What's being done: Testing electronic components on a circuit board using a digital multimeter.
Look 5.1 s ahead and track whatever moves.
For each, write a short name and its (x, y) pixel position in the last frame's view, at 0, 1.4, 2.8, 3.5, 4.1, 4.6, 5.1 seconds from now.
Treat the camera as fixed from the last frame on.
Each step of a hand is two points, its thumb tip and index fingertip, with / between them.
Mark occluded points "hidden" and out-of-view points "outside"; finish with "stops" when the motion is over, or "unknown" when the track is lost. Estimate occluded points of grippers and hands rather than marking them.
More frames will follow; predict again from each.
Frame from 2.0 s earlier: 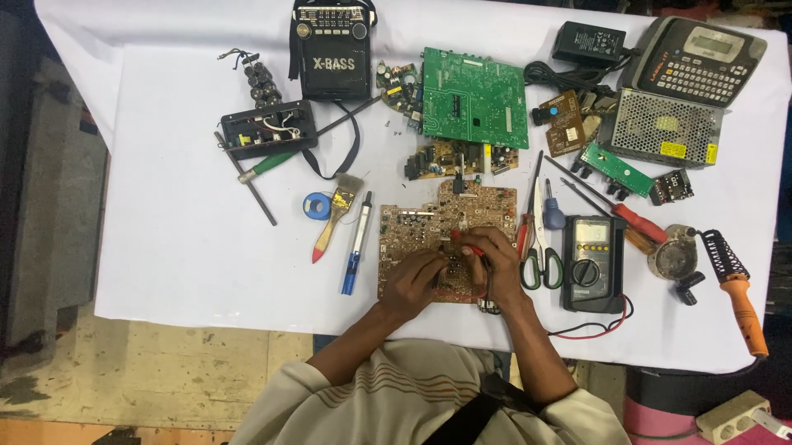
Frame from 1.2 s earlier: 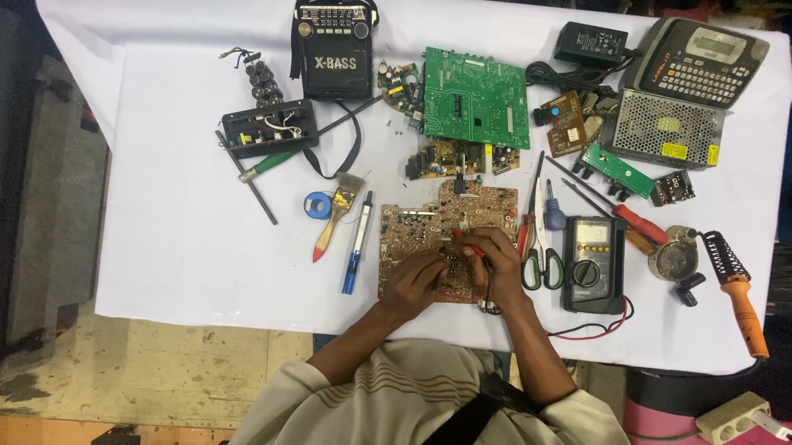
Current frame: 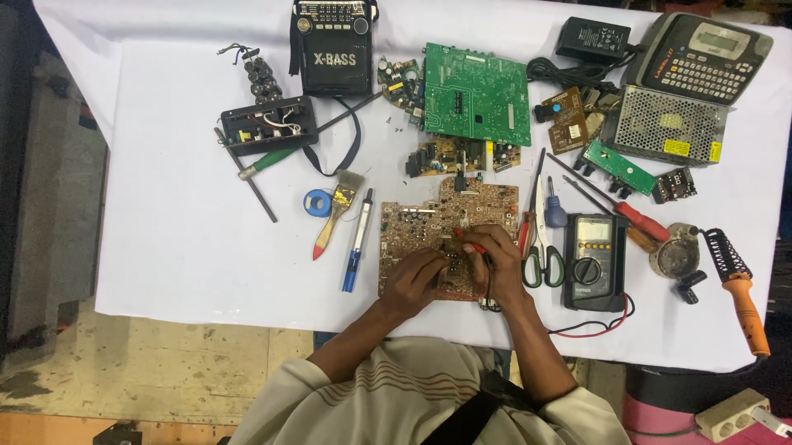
red multimeter probe: (474, 244) (477, 243) (481, 240) (483, 239) (491, 235) (495, 235) (479, 241)
right hand: (467, 242)/(461, 239) (469, 238)/(464, 235) (473, 235)/(468, 229) (475, 235)/(469, 231) (483, 230)/(479, 225) (487, 229)/(481, 226) (471, 237)/(466, 233)

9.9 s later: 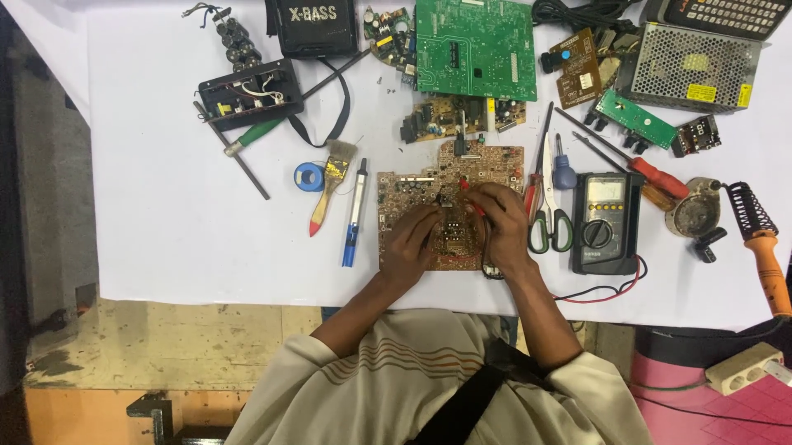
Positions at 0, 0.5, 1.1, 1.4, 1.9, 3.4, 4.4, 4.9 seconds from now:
red multimeter probe: (476, 205) (474, 206) (483, 207) (487, 206) (487, 206) (482, 212) (500, 203) (526, 203)
black multimeter probe: (438, 213) (435, 213) (435, 214) (437, 214) (437, 215) (438, 217) (448, 221) (462, 216)
left hand: (435, 225)/(442, 209) (434, 225)/(441, 210) (435, 224)/(442, 212) (436, 225)/(443, 211) (437, 227)/(443, 214) (438, 228)/(442, 214) (457, 241)/(455, 218) (461, 226)/(468, 216)
right hand: (467, 202)/(465, 195) (466, 204)/(464, 196) (475, 202)/(469, 196) (476, 202)/(472, 195) (477, 201)/(473, 196) (470, 204)/(467, 202) (494, 198)/(487, 195) (517, 197)/(505, 195)

